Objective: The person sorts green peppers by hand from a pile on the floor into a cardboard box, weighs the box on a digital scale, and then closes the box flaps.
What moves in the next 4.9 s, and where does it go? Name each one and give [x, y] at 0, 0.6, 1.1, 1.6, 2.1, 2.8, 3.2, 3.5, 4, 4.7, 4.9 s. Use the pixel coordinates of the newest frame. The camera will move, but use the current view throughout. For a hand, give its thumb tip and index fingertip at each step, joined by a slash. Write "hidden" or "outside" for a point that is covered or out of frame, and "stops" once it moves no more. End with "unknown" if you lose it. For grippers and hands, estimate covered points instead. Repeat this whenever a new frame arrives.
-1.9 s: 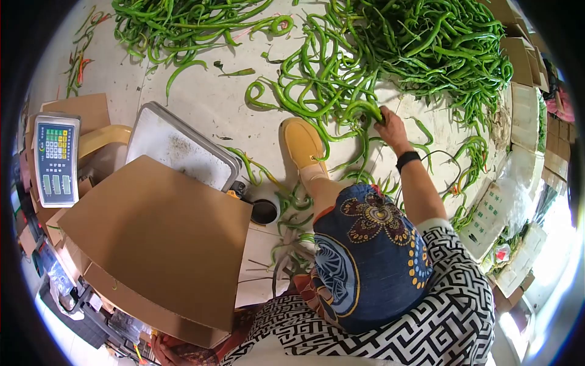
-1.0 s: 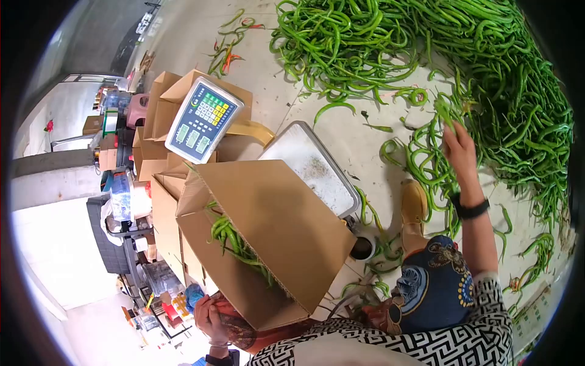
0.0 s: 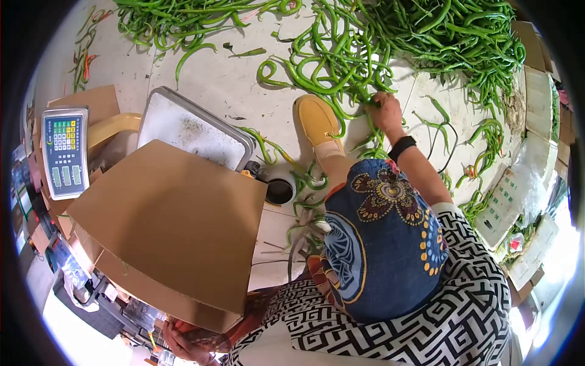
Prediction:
bunch of long green peppers: [371, 102] [372, 111] [355, 98] [316, 94] [326, 47] [374, 54] [392, 55] [337, 88] [324, 92] [360, 72] [361, 72]
right hand: [372, 105]/[381, 98] [366, 128]/[384, 116] [358, 109]/[361, 98] [333, 108]/[331, 94] [352, 45]/[341, 36] [377, 69]/[385, 62] [386, 73]/[385, 67] [354, 101]/[352, 88] [337, 106]/[343, 97] [374, 86]/[375, 74] [377, 84]/[379, 75]

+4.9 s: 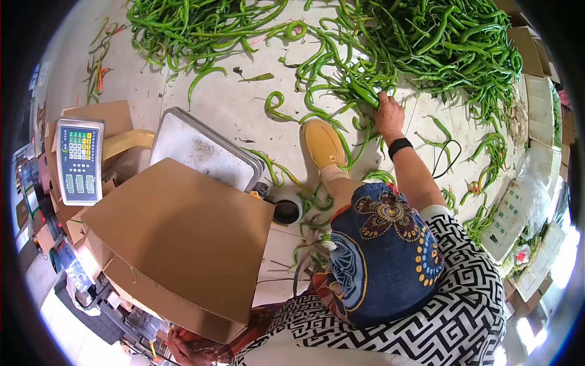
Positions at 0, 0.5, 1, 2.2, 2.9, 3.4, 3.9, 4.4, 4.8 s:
bunch of long green peppers: [365, 94] [437, 85] hidden [170, 274] stops
single long green pepper: hidden hidden [115, 245] [115, 245] [115, 245] [107, 181] [95, 313] [151, 216] [151, 216]
left hand: [184, 342]/[178, 335] [181, 346]/[177, 339] [193, 360]/[188, 354] outside/[195, 363] [201, 312]/[177, 281] [119, 216]/[119, 209] unknown
right hand: [380, 107]/[381, 98] [438, 111]/[439, 94] unknown

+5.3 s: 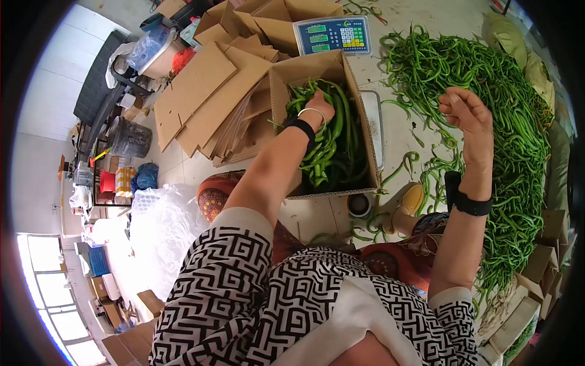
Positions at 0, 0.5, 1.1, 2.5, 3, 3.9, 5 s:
large armful of green peppers: hidden hidden hidden [523, 207] [523, 207] [500, 210] [485, 231]
left hand: [335, 114]/[318, 92] [338, 172]/[341, 138] [236, 158]/[233, 149] [288, 138]/[279, 127] [281, 135]/[270, 122] [301, 74]/[284, 60] [509, 212]/[509, 196]
right hand: [455, 95]/[447, 90] [537, 146]/[533, 135] [437, 183]/[438, 179] [510, 200]/[518, 202] [512, 217]/[512, 218] [502, 209]/[503, 212] [480, 270]/[473, 261]

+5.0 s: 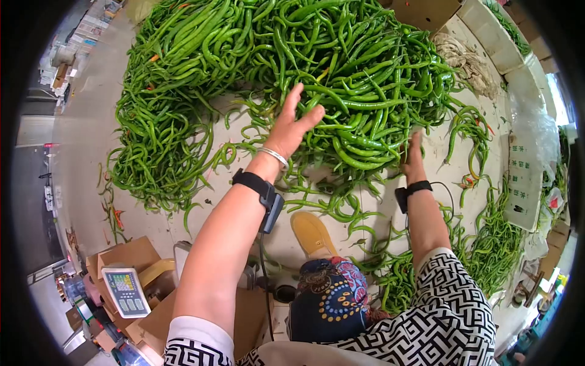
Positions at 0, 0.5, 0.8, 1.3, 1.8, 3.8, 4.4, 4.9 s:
large armful of green peppers: [358, 124] [356, 110] [344, 117] [260, 163] [257, 171] stops
handful of curled green peppers: hidden hidden hidden hidden hidden [339, 117] [376, 120] [348, 131]
left hand: [323, 110]/[299, 85] [346, 129]/[319, 90] [342, 157]/[338, 124] [234, 214]/[235, 181] [252, 231]/[245, 205] outside outside outside
right hand: [418, 131]/[401, 132] [399, 109]/[373, 112] [390, 116]/[365, 118] [288, 174]/[284, 168] [353, 166]/[353, 157] [342, 135]/[337, 124] [371, 147]/[365, 140] [346, 139]/[346, 126]

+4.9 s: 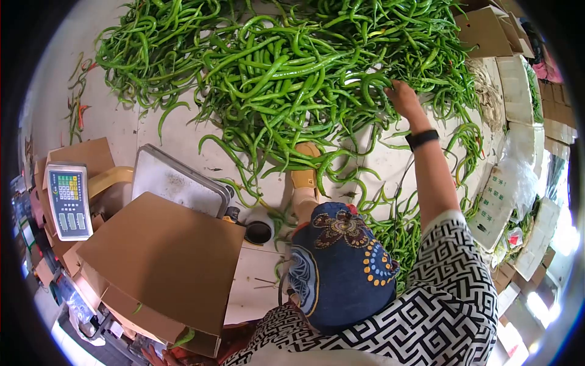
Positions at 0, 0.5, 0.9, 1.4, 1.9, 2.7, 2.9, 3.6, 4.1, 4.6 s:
handful of curled green peppers: [376, 87] [401, 82] [353, 118] [416, 102] outside [141, 297] stops
left hand: [191, 365]/[165, 353] [167, 357]/[156, 350] [165, 354]/[155, 348] [168, 359]/[160, 354] outside outside outside [168, 364]/[160, 356] [159, 351]/[151, 344] [159, 351]/[153, 343]
right hand: [385, 89]/[388, 80] [398, 90]/[398, 80] [361, 122]/[359, 109] [413, 105]/[416, 91] unknown

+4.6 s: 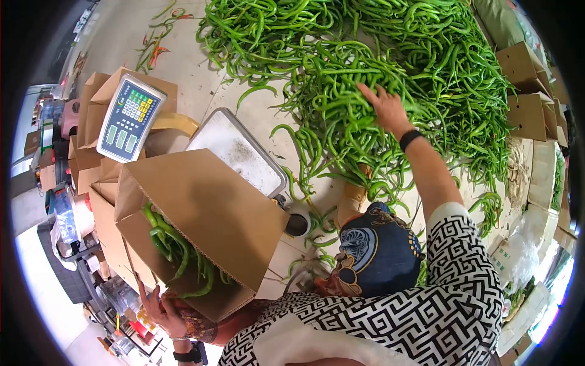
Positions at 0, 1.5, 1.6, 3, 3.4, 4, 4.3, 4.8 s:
large armful of green peppers: [347, 102] [346, 117] stops
bunch of long green peppers: hidden [363, 117] [368, 114] [94, 298] [175, 245] [175, 245] [175, 245] [187, 234]
left hand: [160, 297]/[155, 288] [161, 294]/[158, 286] [161, 295]/[158, 287] [170, 332]/[161, 327] [168, 333]/[161, 328] [114, 360]/[106, 353] unknown
right hand: [377, 120]/[361, 86] [384, 132]/[375, 107] [389, 131]/[383, 104] outside/[80, 340] [131, 312]/[131, 281] [129, 232]/[112, 182] [181, 187]/[170, 155] [187, 201]/[187, 171]

